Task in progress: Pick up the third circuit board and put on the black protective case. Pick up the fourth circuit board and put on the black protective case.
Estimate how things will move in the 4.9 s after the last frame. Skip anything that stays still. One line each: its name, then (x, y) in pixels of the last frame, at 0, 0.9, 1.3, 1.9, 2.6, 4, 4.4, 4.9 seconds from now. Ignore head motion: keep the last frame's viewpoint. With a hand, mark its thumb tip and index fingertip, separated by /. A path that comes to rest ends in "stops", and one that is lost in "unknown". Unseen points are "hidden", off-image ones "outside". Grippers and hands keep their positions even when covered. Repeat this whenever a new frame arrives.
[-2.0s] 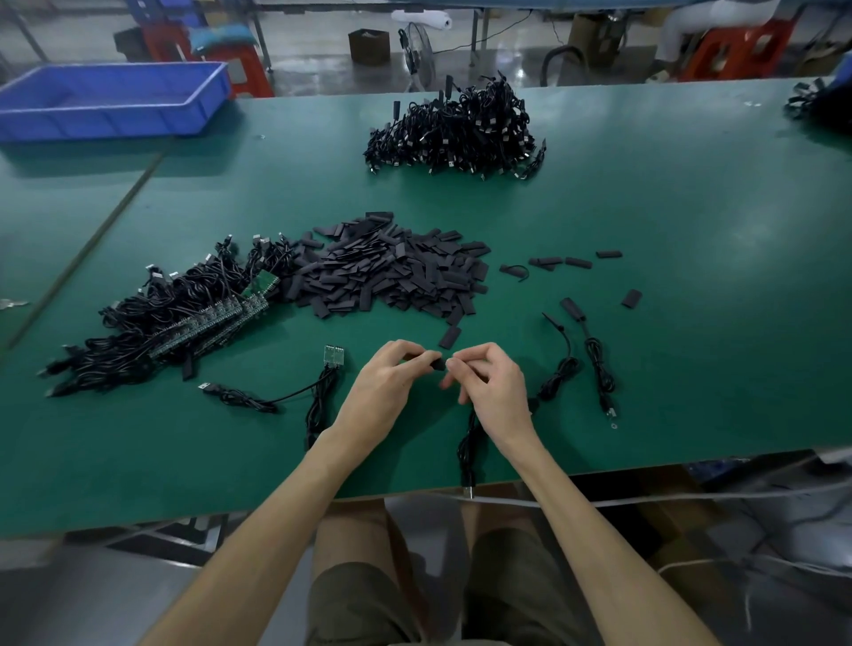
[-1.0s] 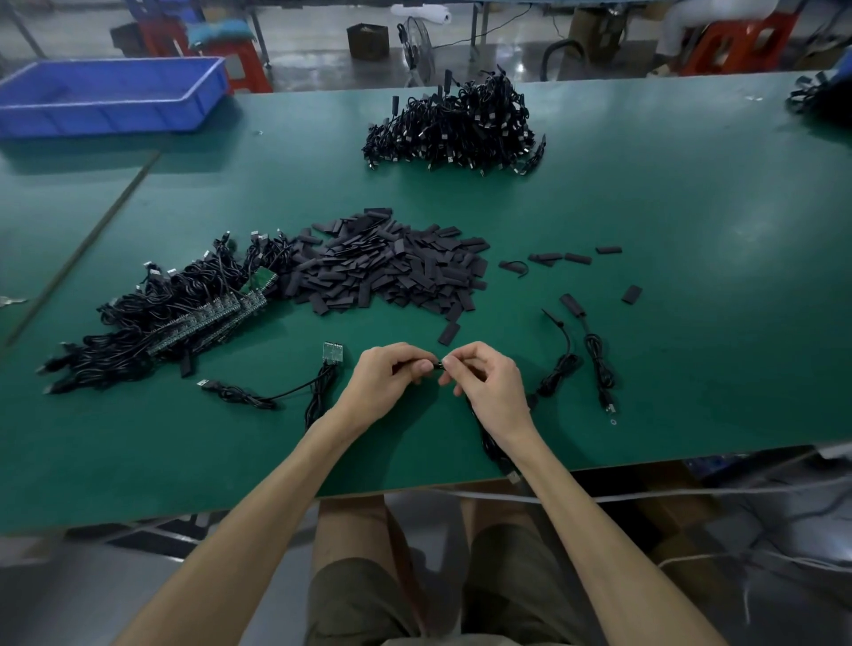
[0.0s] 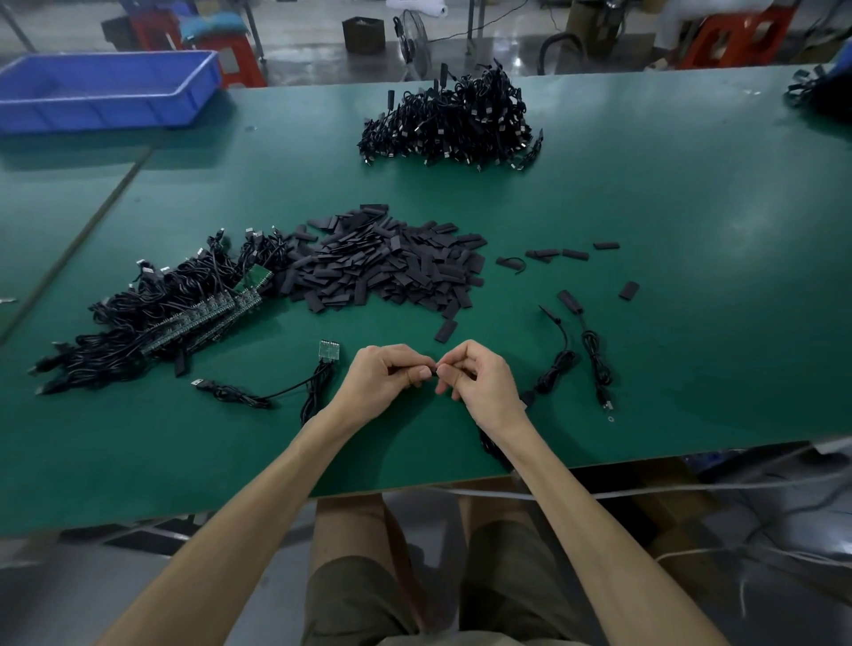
black USB cable with circuit board: (493, 445) (490, 442) (487, 453) (540, 379) (555, 372) stops
black USB cable with circuit board: (236, 394) (236, 394) (236, 394) (230, 396) (300, 391) (315, 389) (368, 379) (386, 387)
black USB cable with circuit board: (314, 394) (314, 394) (314, 394) (307, 423) (370, 417) (391, 388) (404, 368) (417, 390)
black protective case: (429, 368) (429, 362) (430, 358) (535, 296) (540, 307) stops
left hand: (425, 369)/(432, 365) (417, 357)/(432, 355) (415, 355)/(426, 355) (345, 348)/(322, 341) (403, 354)/(402, 345) (393, 349)/(394, 343) (357, 352)/(364, 343) (383, 338)/(382, 338)
right hand: (438, 367)/(443, 370) (450, 356)/(448, 362) (447, 353)/(447, 361) (547, 303)/(542, 295) (413, 358)/(413, 361) (434, 347)/(432, 358) (493, 325)/(483, 323) (441, 332)/(435, 338)

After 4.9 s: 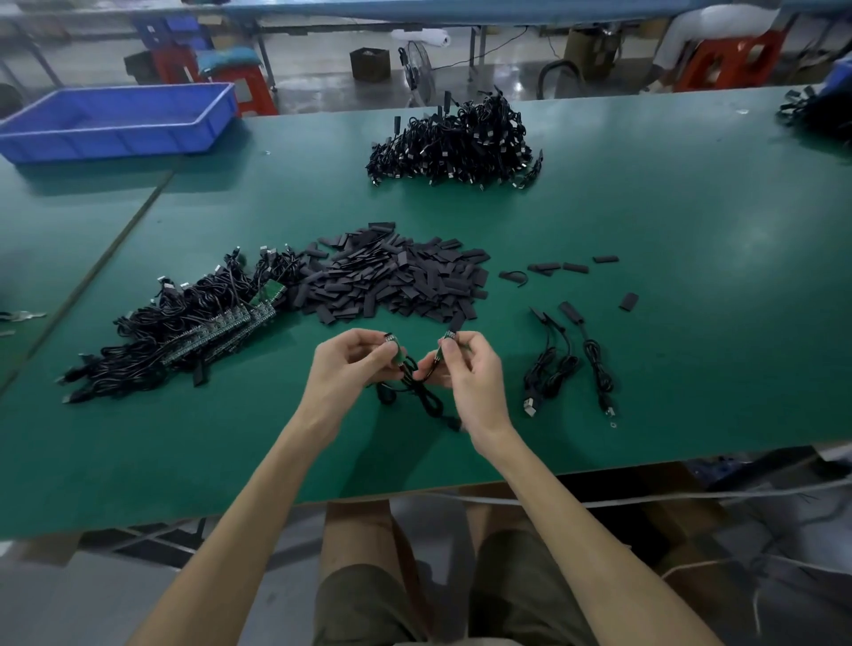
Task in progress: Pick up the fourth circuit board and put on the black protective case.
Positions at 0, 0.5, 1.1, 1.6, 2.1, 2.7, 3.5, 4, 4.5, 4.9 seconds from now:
black USB cable with circuit board: (395, 392) (398, 408) (429, 402) (445, 401) (442, 407) (445, 416) (434, 414) (432, 418) stops
black USB cable with circuit board: (425, 396) (355, 341) (343, 343) stops
black protective case: (462, 341) (462, 341) (462, 341) (469, 361) (468, 365) (466, 365) (452, 359) (449, 366) (446, 365) (444, 374)
left hand: (392, 347)/(390, 347) (317, 330)/(313, 328) (424, 349)/(461, 317) (458, 358)/(455, 355) (452, 365)/(455, 356) (468, 369)/(463, 363) (441, 365)/(437, 366) (441, 378)/(441, 368) (435, 367)/(437, 367) (435, 376)/(440, 379)
right hand: (447, 341)/(441, 347) (456, 354)/(441, 354) (491, 350)/(491, 350) (500, 344)/(498, 349) (495, 349)/(493, 352) (480, 354)/(481, 356) (473, 357)/(466, 360) (456, 369)/(456, 370) (462, 372)/(455, 362) (458, 376)/(453, 369)

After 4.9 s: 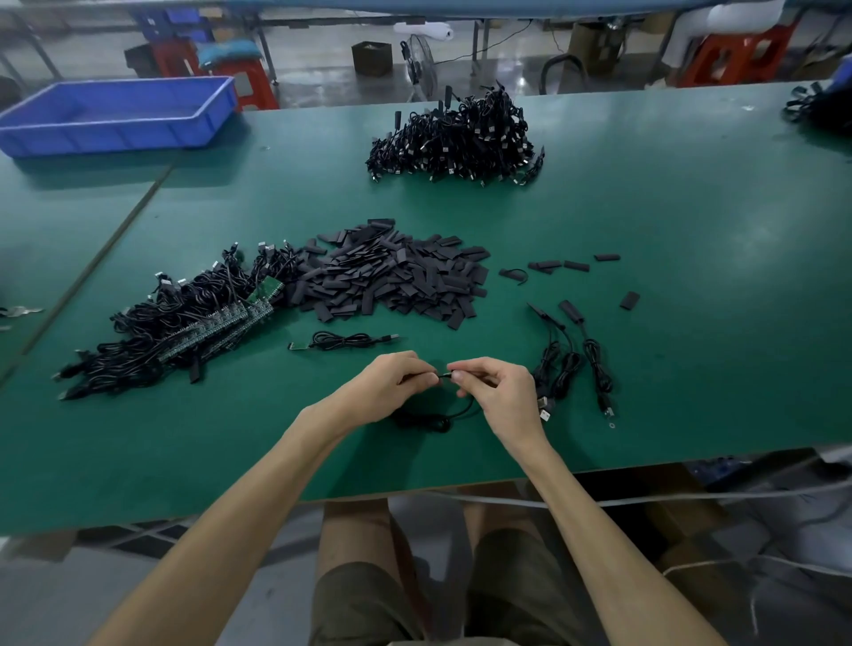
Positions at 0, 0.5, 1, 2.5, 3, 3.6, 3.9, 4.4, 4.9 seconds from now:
black USB cable with circuit board: (423, 421) (424, 424) (421, 424) (426, 433) (426, 437) stops
left hand: (433, 375)/(437, 377) (435, 377)/(427, 396) (437, 377)/(428, 398) (429, 383)/(438, 380) (428, 388)/(439, 382) (428, 389)/(438, 386) (430, 386)/(437, 393) (432, 389)/(439, 392) (418, 378)/(438, 370)
right hand: (456, 375)/(451, 368) (453, 378)/(447, 374) (452, 380)/(446, 372) (444, 382)/(450, 378) (438, 390)/(448, 381) (439, 390)/(448, 385) (438, 386)/(448, 384) (438, 389)/(447, 386) (445, 376)/(455, 374)

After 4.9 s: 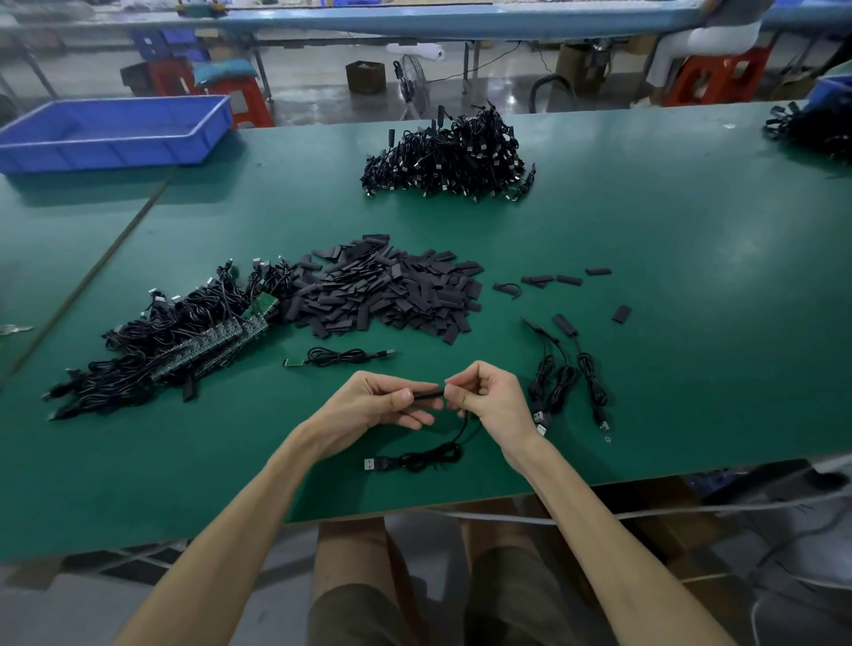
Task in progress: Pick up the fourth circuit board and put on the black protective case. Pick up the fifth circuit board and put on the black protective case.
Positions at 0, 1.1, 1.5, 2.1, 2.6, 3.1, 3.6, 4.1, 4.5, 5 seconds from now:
black USB cable with circuit board: (427, 458) (414, 445) (486, 381) (536, 370) stops
black USB cable with circuit board: (335, 356) (335, 356) (335, 356) (353, 361) (405, 383) (432, 395) (450, 397) (455, 391) stops
black protective case: (426, 394) (390, 362) (479, 307) (557, 315) stops
black protective case: hidden hidden hidden hidden hidden hidden hidden hidden (413, 303) (398, 380)
left hand: (414, 394)/(434, 385) (379, 360)/(399, 358) (370, 358)/(384, 348) (349, 371)/(345, 358) (402, 391)/(408, 366) (397, 406)/(401, 390) (387, 319)/(400, 310) (392, 316)/(406, 303) (413, 305)/(410, 293) (397, 390)/(397, 374)
right hand: (441, 392)/(451, 389) (417, 431)/(427, 390) (500, 354)/(493, 362) (540, 346)/(577, 315) (410, 392)/(407, 355) (408, 417)/(423, 382) (429, 395)/(432, 394) (433, 387)/(438, 390) (434, 386)/(438, 389) (431, 384)/(435, 404)

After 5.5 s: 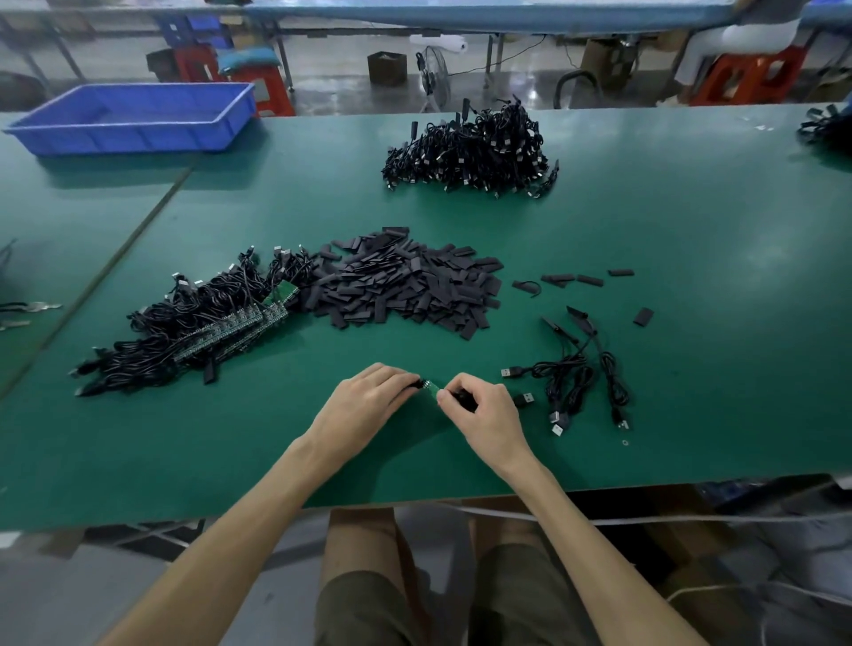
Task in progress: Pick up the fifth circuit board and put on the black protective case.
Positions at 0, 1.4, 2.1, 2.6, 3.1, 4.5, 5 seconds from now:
black USB cable with circuit board: (465, 398) (474, 400) (476, 402) (473, 403) (474, 402) (475, 413) (477, 411)
black protective case: (417, 384) (423, 397) (428, 399) (437, 403) (438, 405) (440, 416) (443, 415)
left hand: (412, 392)/(412, 378) (411, 406)/(419, 387) (419, 406)/(424, 390) (400, 416)/(435, 393) (416, 408)/(441, 397) (436, 417)/(441, 412) (441, 419)/(442, 416)
right hand: (438, 391)/(448, 412) (444, 395)/(453, 415) (443, 398)/(451, 416) (442, 400)/(448, 416) (442, 400)/(449, 417) (440, 427)/(448, 415) (448, 422)/(453, 408)

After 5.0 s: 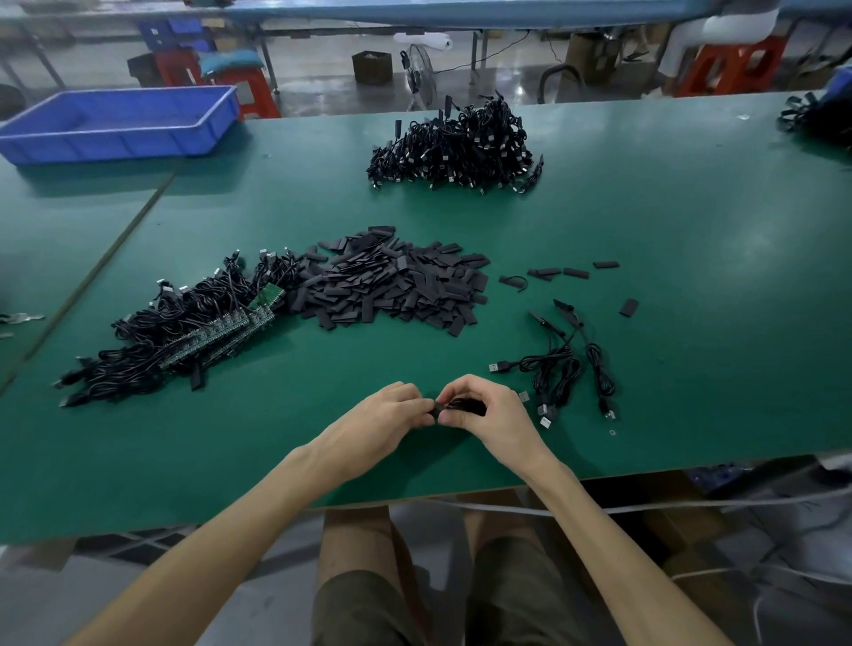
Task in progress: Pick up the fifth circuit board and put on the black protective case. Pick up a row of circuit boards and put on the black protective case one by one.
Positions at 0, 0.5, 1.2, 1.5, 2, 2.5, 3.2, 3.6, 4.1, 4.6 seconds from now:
black USB cable with circuit board: (465, 406) (469, 399) (471, 399) (469, 400) (467, 407) (464, 407) (559, 342) stops
black protective case: (431, 412) (425, 405) (435, 407) (436, 408) (435, 416) (432, 411) (557, 293) stops
left hand: (429, 416)/(431, 413) (430, 412)/(441, 400) (421, 404)/(439, 397) (429, 412)/(443, 398) (424, 413)/(438, 410) (421, 409)/(429, 410) (243, 335)/(230, 329) (247, 337)/(226, 314) (223, 309)/(221, 299) (162, 334)/(177, 287)
right hand: (437, 418)/(442, 404) (442, 408)/(447, 399) (447, 412)/(451, 404) (445, 411)/(451, 403) (438, 421)/(446, 412) (436, 418)/(444, 410) (542, 352)/(550, 309) (524, 349)/(546, 309) (435, 414)/(442, 379) (435, 416)/(440, 382)

